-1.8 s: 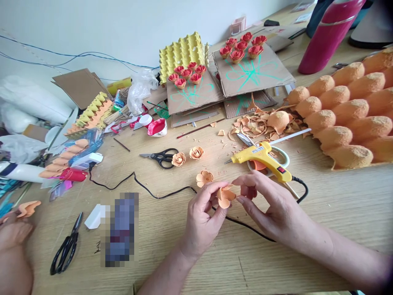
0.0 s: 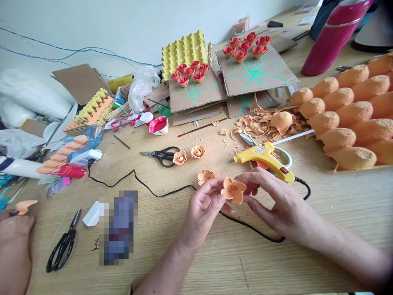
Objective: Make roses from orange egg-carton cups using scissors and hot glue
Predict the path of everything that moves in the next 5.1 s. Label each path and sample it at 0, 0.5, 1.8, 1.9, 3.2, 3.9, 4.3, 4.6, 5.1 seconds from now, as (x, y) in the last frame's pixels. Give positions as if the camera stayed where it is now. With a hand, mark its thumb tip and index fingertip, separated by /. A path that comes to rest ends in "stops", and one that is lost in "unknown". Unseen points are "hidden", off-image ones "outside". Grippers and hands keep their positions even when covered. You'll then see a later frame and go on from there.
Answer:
orange four-petal egg-carton cup: (233, 190) (233, 191) (240, 202) (240, 202) (244, 203) (243, 204) (242, 204) stops
left hand: (226, 195)/(230, 183) (230, 198)/(231, 180) (232, 206)/(237, 197) (234, 207)/(236, 199) (239, 210)/(240, 207) (240, 210)/(241, 205) (235, 208)/(241, 203) stops
right hand: (246, 196)/(239, 190) (246, 194)/(236, 187) (244, 192)/(242, 199) (244, 193)/(243, 199) (245, 191)/(245, 198) (248, 204)/(250, 210) (247, 203)/(244, 205) (250, 202)/(245, 205) (246, 201)/(241, 206)

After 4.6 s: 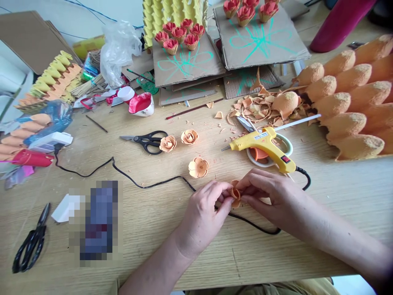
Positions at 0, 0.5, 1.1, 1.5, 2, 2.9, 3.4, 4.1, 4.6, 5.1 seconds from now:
orange four-petal egg-carton cup: (235, 194) (234, 193) (234, 194) (234, 195) (235, 192) (235, 194) (234, 191) (215, 179) (205, 174) (201, 174)
yellow hot glue gun: (262, 142) (262, 142) (262, 142) (262, 142) (262, 142) (263, 142) (263, 138) (287, 131) (273, 146) (264, 162)
left hand: (229, 199)/(236, 193) (228, 198)/(235, 195) (228, 197)/(234, 196) (226, 196)/(233, 196) (230, 201)/(235, 197) (230, 201)/(237, 198) (229, 198)/(236, 197) (212, 189)/(215, 181) (208, 180)/(203, 174) (208, 181)/(202, 173)
right hand: (245, 193)/(240, 197) (242, 193)/(237, 198) (241, 195)/(238, 200) (238, 196)/(238, 202) (239, 194)/(238, 200) (271, 155)/(276, 151) (271, 154)/(277, 150) (309, 165)/(277, 163) (284, 171)/(259, 176) (275, 167)/(258, 188)

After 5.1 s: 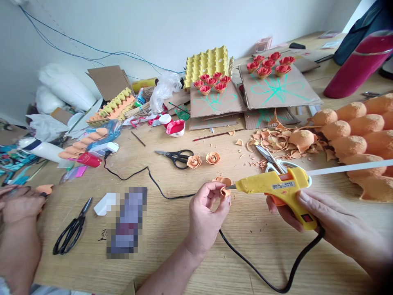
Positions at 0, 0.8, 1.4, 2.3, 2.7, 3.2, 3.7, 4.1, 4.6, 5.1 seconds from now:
orange four-petal egg-carton cup: (225, 190) (228, 190) (228, 190) (226, 189) (225, 190) (226, 190) (232, 196) (247, 206) (253, 210) (254, 211)
yellow hot glue gun: (282, 187) (283, 187) (284, 190) (280, 206) (284, 211) (302, 185) (318, 168) (276, 187) stops
left hand: (230, 197)/(226, 189) (234, 199)/(228, 189) (231, 199)/(228, 190) (225, 196)/(226, 189) (224, 195)/(226, 190) (225, 195)/(228, 192) (230, 201)/(236, 200) (244, 212)/(250, 209) (250, 214)/(254, 208) (250, 214)/(257, 210)
right hand: (293, 192)/(277, 211) (292, 198)/(273, 207) (294, 200)/(277, 212) (296, 223)/(272, 198) (298, 226)/(273, 198) (316, 195)/(284, 205) (309, 181)/(301, 183) (260, 210)/(256, 201) (258, 213)/(254, 204) (258, 215)/(255, 206)

